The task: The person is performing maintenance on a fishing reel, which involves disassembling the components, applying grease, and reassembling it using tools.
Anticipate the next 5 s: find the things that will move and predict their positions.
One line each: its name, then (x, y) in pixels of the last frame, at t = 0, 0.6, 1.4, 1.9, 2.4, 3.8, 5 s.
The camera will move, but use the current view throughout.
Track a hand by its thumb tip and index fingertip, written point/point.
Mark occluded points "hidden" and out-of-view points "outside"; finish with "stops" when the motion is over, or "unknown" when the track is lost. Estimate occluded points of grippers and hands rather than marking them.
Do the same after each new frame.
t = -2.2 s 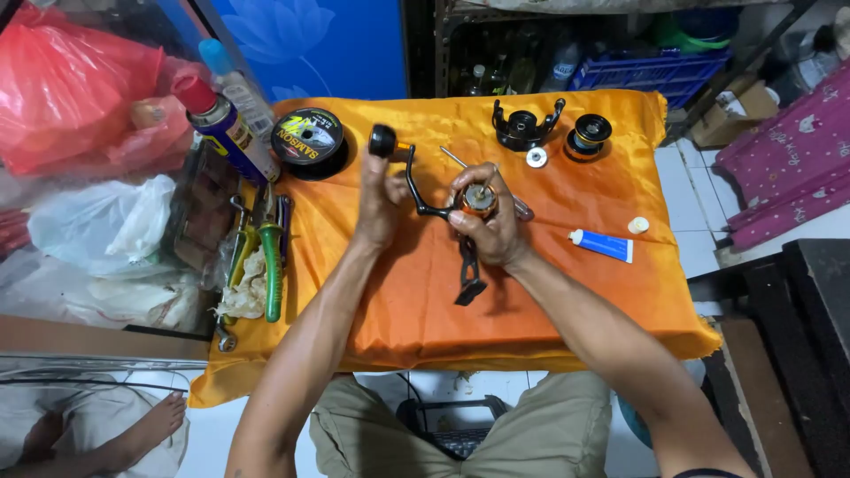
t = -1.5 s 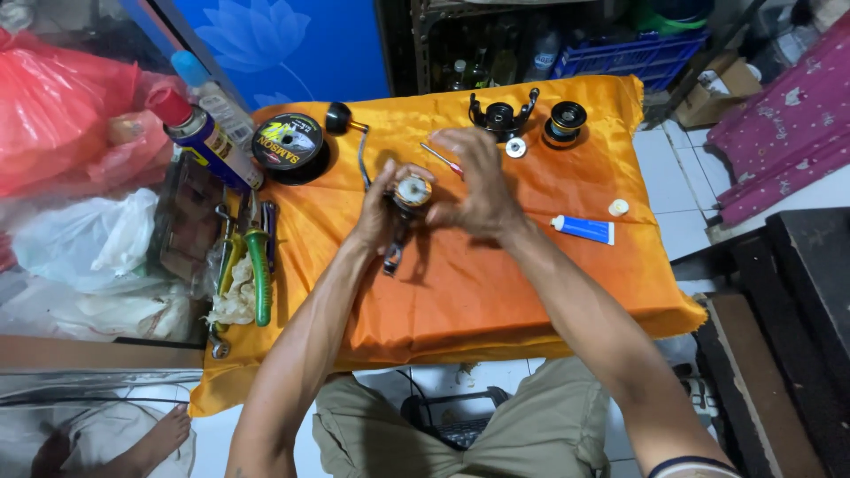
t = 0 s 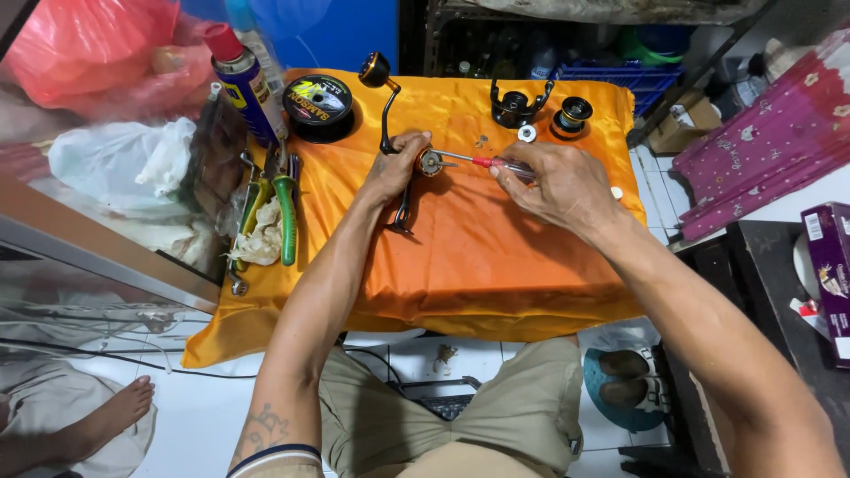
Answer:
black and orange fishing reel body: (420, 169) (424, 169) (427, 167) (411, 148) (417, 147) (432, 166) (444, 172)
black reel crank handle with round knob: (390, 98) (397, 102) (400, 103) (367, 95) (370, 103) (373, 113) (381, 131)
red-handled screwdriver: (486, 162) (476, 162) (484, 160) (497, 144) (470, 167) (521, 174) (521, 174)
left hand: (429, 134)/(428, 156) (433, 135)/(431, 159) (435, 134)/(429, 160) (392, 109)/(418, 133) (396, 110)/(425, 114) (376, 101)/(402, 98) (388, 110)/(412, 114)
right hand: (499, 169)/(503, 165) (492, 172)/(507, 170) (502, 160)/(512, 151) (520, 162)/(529, 155) (464, 172)/(469, 151) (421, 157)/(431, 145) (449, 141)/(440, 142)

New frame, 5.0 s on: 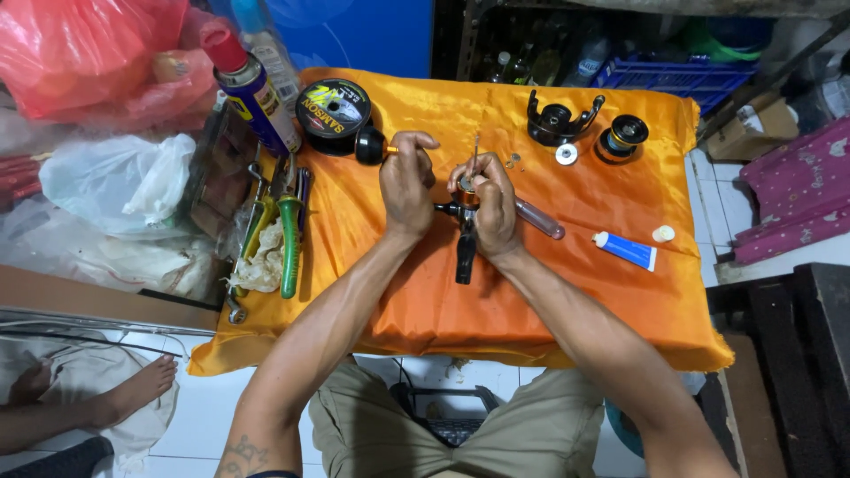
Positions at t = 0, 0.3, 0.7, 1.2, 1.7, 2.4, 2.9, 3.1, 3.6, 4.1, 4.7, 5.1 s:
black and orange fishing reel body: (467, 210) (516, 181) (480, 195) (487, 201) (495, 207) (478, 207) (514, 203) (476, 207) (508, 197) (515, 198) (547, 171) (473, 202)
black reel crank handle with round knob: (398, 159) (438, 181) (408, 167) (422, 177) (428, 187) (422, 183) (426, 181) (422, 178) (411, 184) (462, 186) (464, 160) (427, 170)
left hand: (408, 138)/(435, 140) (453, 192)/(469, 202) (416, 123)/(427, 161) (422, 125)/(439, 146) (437, 137)/(463, 137) (438, 139)/(458, 123) (442, 141)/(463, 130) (441, 147)/(457, 139) (432, 138)/(466, 133) (477, 148)/(477, 184) (470, 166)/(451, 172) (448, 143)/(429, 161)
right hand: (476, 175)/(466, 174) (542, 142)/(533, 141) (489, 155)/(484, 153) (484, 165)/(475, 164) (484, 177)/(473, 172) (482, 177)/(476, 176) (521, 164)/(509, 161) (478, 175)/(472, 175) (523, 164)/(517, 157) (508, 158)/(507, 156) (580, 136)/(565, 131) (483, 170)/(478, 166)

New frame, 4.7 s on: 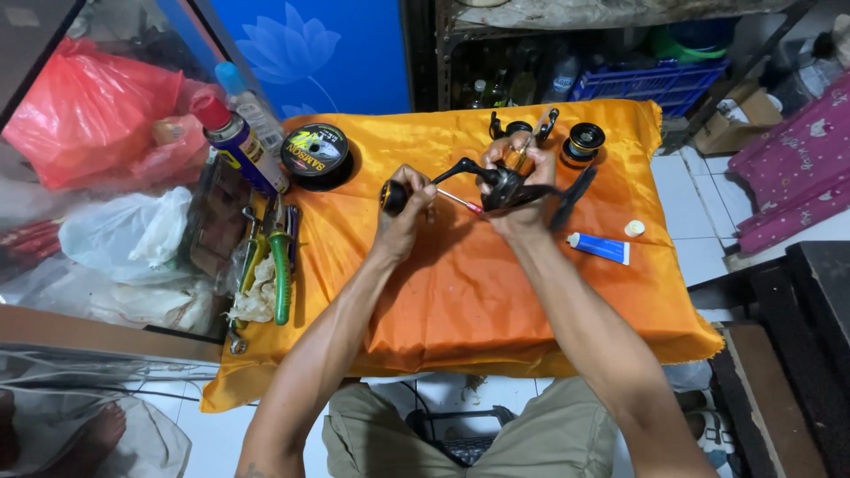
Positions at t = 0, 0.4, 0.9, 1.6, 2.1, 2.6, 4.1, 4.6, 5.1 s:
black and orange fishing reel body: (509, 182) (446, 217) (481, 213) (488, 203) (446, 222) (493, 200) (487, 197) (465, 216) (483, 199)
black reel crank handle with round knob: (430, 181) (399, 193) (408, 206) (403, 192) (405, 198) (409, 174) (434, 206) (410, 221) (429, 214)
left hand: (436, 185)/(421, 192) (414, 167)/(400, 186) (410, 158)/(402, 180) (404, 155)/(399, 182) (422, 162)/(414, 192) (403, 158)/(399, 171) (457, 227)/(440, 221) (405, 195)/(400, 191) (446, 253)/(438, 239)
right hand: (533, 146)/(519, 144) (450, 187)/(446, 185) (462, 179)/(455, 178) (489, 166)/(480, 165) (448, 193)/(441, 190) (509, 162)/(503, 159) (507, 166)/(502, 162) (458, 182)/(449, 184) (498, 163)/(490, 164)

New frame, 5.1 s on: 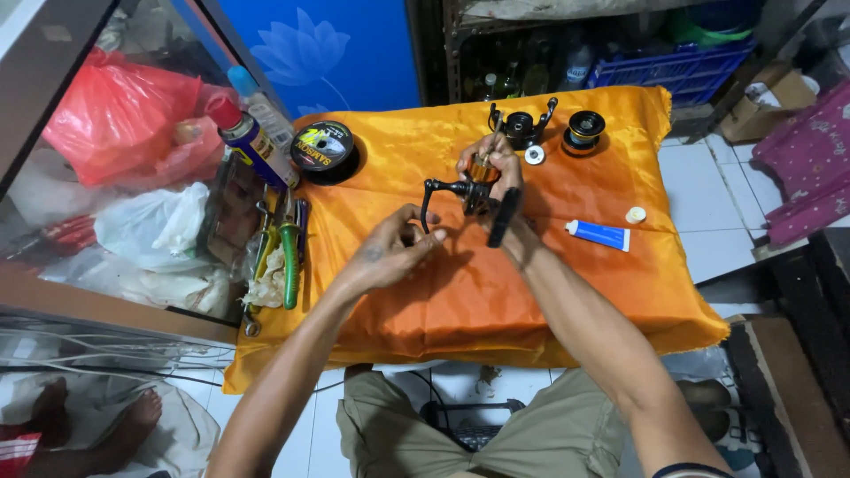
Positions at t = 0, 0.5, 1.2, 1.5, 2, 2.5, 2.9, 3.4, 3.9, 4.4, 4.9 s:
black and orange fishing reel body: (481, 187) (467, 197) (474, 203) (459, 205) (464, 199) (465, 196) (466, 203) (465, 196) (469, 191) (453, 206) (457, 199)
black reel crank handle with round knob: (426, 202) (408, 206) (415, 206) (417, 199) (430, 218) (404, 198) (399, 246) (389, 212) (401, 130) (425, 133) (401, 141)
left hand: (442, 239)/(436, 226) (393, 185)/(400, 182) (427, 217)/(397, 220) (428, 209)/(403, 212) (425, 211)/(421, 217) (410, 216)/(395, 202) (430, 233)/(430, 239) (405, 184)/(404, 177) (397, 140)/(394, 127) (424, 141)/(411, 113) (443, 132)/(440, 113)
right hand: (494, 151)/(487, 152) (461, 160)/(455, 164) (473, 172)/(466, 173) (463, 179)/(460, 174) (463, 162)/(454, 164) (474, 159)/(468, 156) (471, 175)/(466, 172) (470, 164)/(464, 161) (476, 156)/(470, 156) (458, 175)/(449, 175) (466, 170)/(461, 171)

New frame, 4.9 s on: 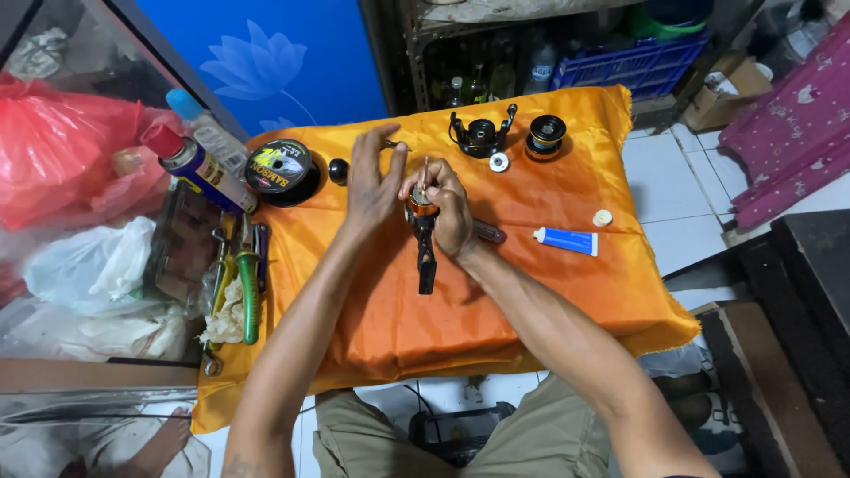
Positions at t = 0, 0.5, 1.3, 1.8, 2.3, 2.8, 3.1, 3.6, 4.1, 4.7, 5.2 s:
black and orange fishing reel body: (422, 215) (417, 219) (390, 203) (387, 201) (383, 198) (385, 185) stops
left hand: (403, 147)/(399, 127) (400, 183)/(441, 189) (372, 166)/(385, 188) (372, 166)/(383, 187) (351, 170)/(386, 179) (397, 200)/(355, 151) (397, 201)/(359, 170) (400, 204)/(379, 180) (399, 202)/(375, 171) (398, 197)/(380, 168) (396, 198)/(365, 166)
right hand: (429, 185)/(425, 186) (422, 202)/(419, 197) (396, 201)/(397, 191) (397, 197)/(394, 188) (405, 182)/(408, 179) (416, 170)/(415, 162) (417, 179)/(419, 171) (414, 177)/(414, 169) (412, 180)/(414, 171) (417, 169)/(417, 165) (415, 170)/(414, 164)

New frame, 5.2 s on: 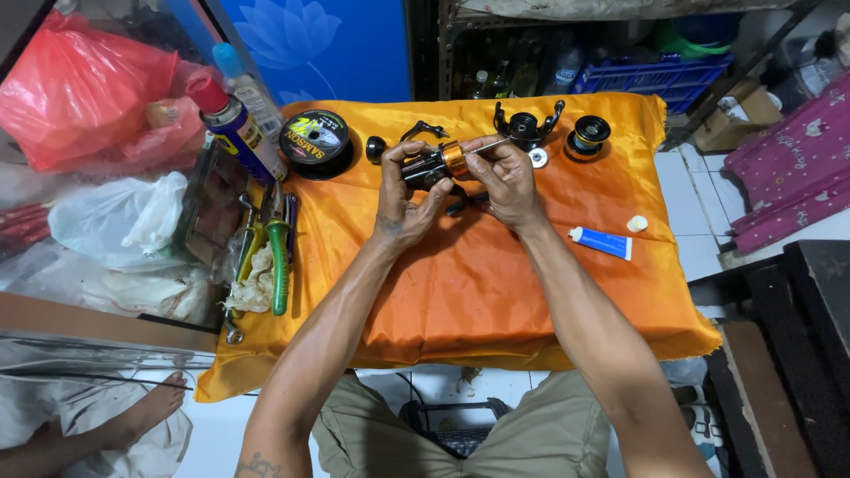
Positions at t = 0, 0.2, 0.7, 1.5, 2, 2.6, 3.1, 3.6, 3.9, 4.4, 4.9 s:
black and orange fishing reel body: (436, 167) (433, 166) (435, 165) (430, 162) (431, 162) (421, 170) (417, 179) (424, 172) (424, 172) (423, 174) (425, 179)
left hand: (444, 179)/(418, 143) (444, 178)/(418, 141) (445, 177)/(429, 153) (437, 171)/(421, 142) (437, 169)/(422, 140) (407, 156)/(407, 154) (401, 153)/(403, 166) (425, 155)/(418, 153) (419, 153)/(415, 152) (417, 153)/(415, 156) (425, 153)/(421, 154)
right hand: (468, 152)/(466, 146) (465, 152)/(462, 145) (467, 153)/(464, 145) (461, 153)/(455, 142) (465, 154)/(462, 147) (445, 167)/(444, 157) (437, 176)/(433, 166) (449, 163)/(451, 160) (450, 164)/(446, 155) (448, 165)/(444, 156) (445, 169)/(441, 157)

